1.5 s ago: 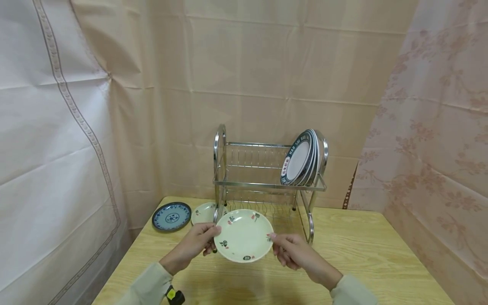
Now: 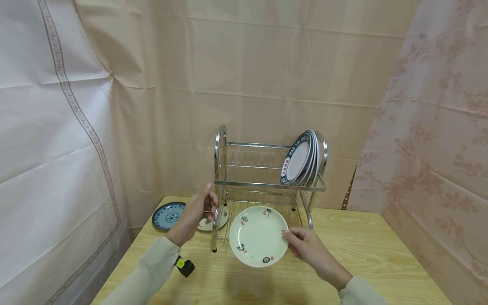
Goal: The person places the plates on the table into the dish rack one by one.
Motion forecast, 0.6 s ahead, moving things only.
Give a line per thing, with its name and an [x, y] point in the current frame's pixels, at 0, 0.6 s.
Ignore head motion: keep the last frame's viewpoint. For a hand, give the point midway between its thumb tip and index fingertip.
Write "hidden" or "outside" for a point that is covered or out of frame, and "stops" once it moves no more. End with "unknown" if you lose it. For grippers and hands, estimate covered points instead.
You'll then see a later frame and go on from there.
left hand: [215, 194] [218, 183]

